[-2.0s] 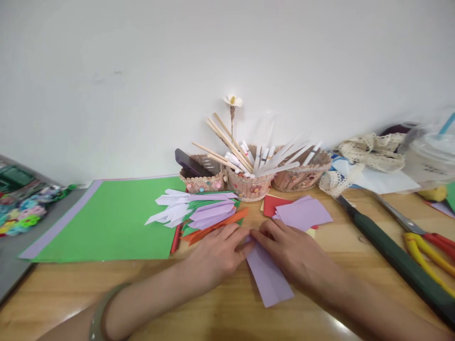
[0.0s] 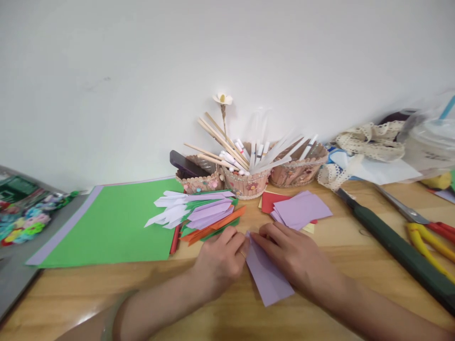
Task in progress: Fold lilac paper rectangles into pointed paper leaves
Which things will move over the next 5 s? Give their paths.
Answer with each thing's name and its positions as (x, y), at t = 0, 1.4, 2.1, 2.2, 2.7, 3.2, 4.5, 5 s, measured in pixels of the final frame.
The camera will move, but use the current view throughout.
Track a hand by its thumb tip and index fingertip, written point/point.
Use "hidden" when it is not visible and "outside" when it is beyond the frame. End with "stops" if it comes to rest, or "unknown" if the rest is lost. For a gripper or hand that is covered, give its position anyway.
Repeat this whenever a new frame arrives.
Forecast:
folded lilac paper piece: (268, 270) (265, 271) (264, 271) (264, 270) (265, 271) (265, 271) (255, 256) (256, 245)
left hand: (247, 239)/(244, 248) (249, 253)/(252, 238) (247, 253)/(252, 239) (247, 253)/(252, 238) (247, 251)/(251, 239) (248, 253)/(253, 240) (245, 266)/(257, 254) (245, 276)/(245, 275)
right hand: (262, 245)/(254, 242) (262, 250)/(255, 245) (263, 249)/(255, 245) (262, 249)/(256, 246) (262, 250)/(256, 247) (263, 249)/(253, 243) (274, 273)/(270, 279) (265, 264)/(263, 271)

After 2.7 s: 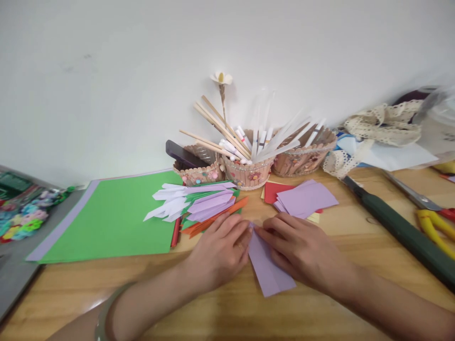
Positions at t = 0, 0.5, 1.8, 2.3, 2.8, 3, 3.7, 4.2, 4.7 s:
folded lilac paper piece: (269, 261) (269, 262) (259, 247) (260, 236) (259, 233) (258, 232) (259, 231) (260, 230) (265, 235)
left hand: (250, 242)/(255, 230) (251, 244)/(256, 232) (249, 258)/(261, 245) (248, 268)/(249, 266) (247, 265)/(247, 272) (248, 266)/(250, 268) (249, 262)/(248, 267) (248, 260)/(248, 267) (246, 255)/(245, 259)
right hand: (266, 241)/(259, 238) (267, 240)/(256, 234) (279, 264)/(275, 269) (269, 255)/(267, 262) (267, 245)/(269, 256) (267, 243)/(268, 255) (268, 244)/(268, 252) (276, 258)/(258, 255) (283, 271)/(261, 261)

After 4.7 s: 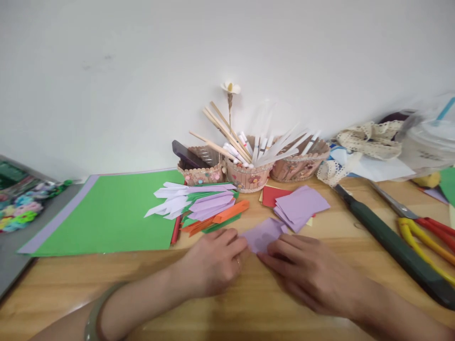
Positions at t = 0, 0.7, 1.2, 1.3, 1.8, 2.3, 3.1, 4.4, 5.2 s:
folded lilac paper piece: (262, 235) (273, 274) (271, 265) (270, 265) (271, 266) (270, 266) (271, 267) (260, 239) (258, 235)
left hand: (244, 254)/(242, 257) (246, 257)/(257, 252) (246, 251)/(255, 241) (246, 250)/(255, 241) (249, 250)/(257, 243) (252, 250)/(256, 244) (255, 249)/(254, 239) (248, 250)/(246, 249) (245, 245)/(246, 251)
right hand: (279, 269)/(258, 260) (277, 238)/(271, 237) (271, 239)/(263, 239) (273, 243)/(264, 242) (275, 248)/(263, 245) (275, 249)/(262, 245) (268, 244)/(255, 236) (288, 238)/(281, 238) (279, 239)/(275, 244)

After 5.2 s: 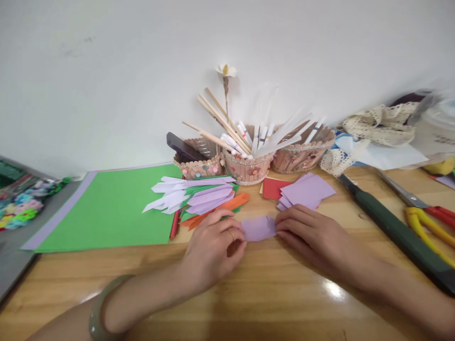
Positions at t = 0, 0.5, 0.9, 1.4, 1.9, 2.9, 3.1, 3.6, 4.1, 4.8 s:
folded lilac paper piece: (258, 228) (258, 229) (257, 228) (256, 228) (256, 228) (261, 228) (260, 229) (264, 238) (257, 252) (261, 235)
left hand: (245, 239)/(246, 244) (246, 237)/(247, 243) (244, 234)/(245, 242) (241, 234)/(243, 240) (242, 234)/(246, 236) (247, 249)/(251, 242) (246, 250)/(249, 245) (240, 243)/(244, 240) (253, 248)/(256, 247) (249, 240)/(250, 237)
right hand: (280, 231)/(276, 237) (282, 229)/(281, 238) (277, 226)/(275, 234) (277, 224)/(276, 232) (277, 232)/(271, 236) (298, 247)/(280, 244) (296, 247)/(279, 245) (295, 266)/(286, 276) (283, 245)/(263, 234) (279, 238)/(271, 234)

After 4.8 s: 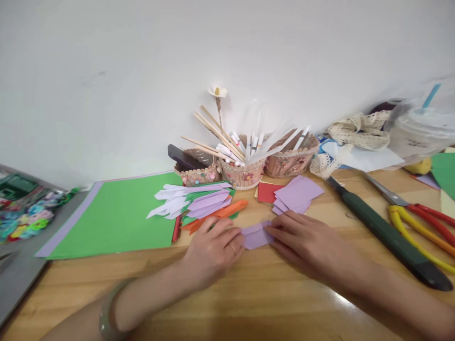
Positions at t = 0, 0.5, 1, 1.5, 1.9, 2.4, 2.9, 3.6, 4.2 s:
left hand: (244, 241)/(246, 237) (240, 241)/(245, 239) (243, 236)/(245, 237) (239, 232)/(241, 238) (238, 231)/(239, 237) (236, 233)/(238, 235) (242, 243)/(251, 234) (242, 259)/(246, 240) (241, 256)/(246, 253)
right hand: (272, 238)/(265, 234) (271, 240)/(265, 236) (272, 239)/(272, 241) (271, 232)/(271, 238) (270, 227)/(272, 235) (268, 228)/(271, 235) (270, 251)/(254, 233) (279, 280)/(261, 232) (273, 246)/(257, 238)

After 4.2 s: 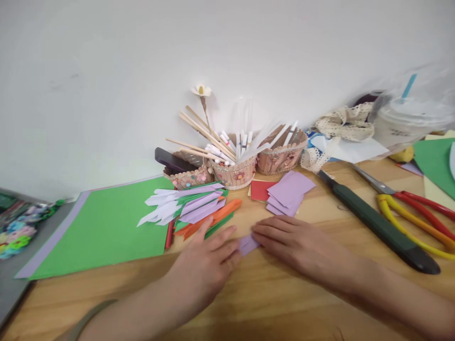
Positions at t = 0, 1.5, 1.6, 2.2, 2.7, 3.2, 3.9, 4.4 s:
folded lilac paper piece: (247, 244) (252, 240) (254, 238) (249, 243) (254, 238) (253, 252) (247, 262) (243, 263)
left hand: (236, 258)/(242, 254) (238, 244)/(247, 239) (237, 245)/(245, 241) (242, 243)/(245, 246) (242, 243)/(245, 249) (260, 262)/(261, 271) (263, 256)/(255, 268) (261, 253)/(253, 266)
right hand: (268, 245)/(252, 237) (266, 227)/(267, 233) (270, 226)/(271, 232) (253, 245)/(249, 239) (253, 230)/(260, 236) (253, 239)/(255, 254) (250, 243)/(255, 254) (252, 235)/(253, 245)

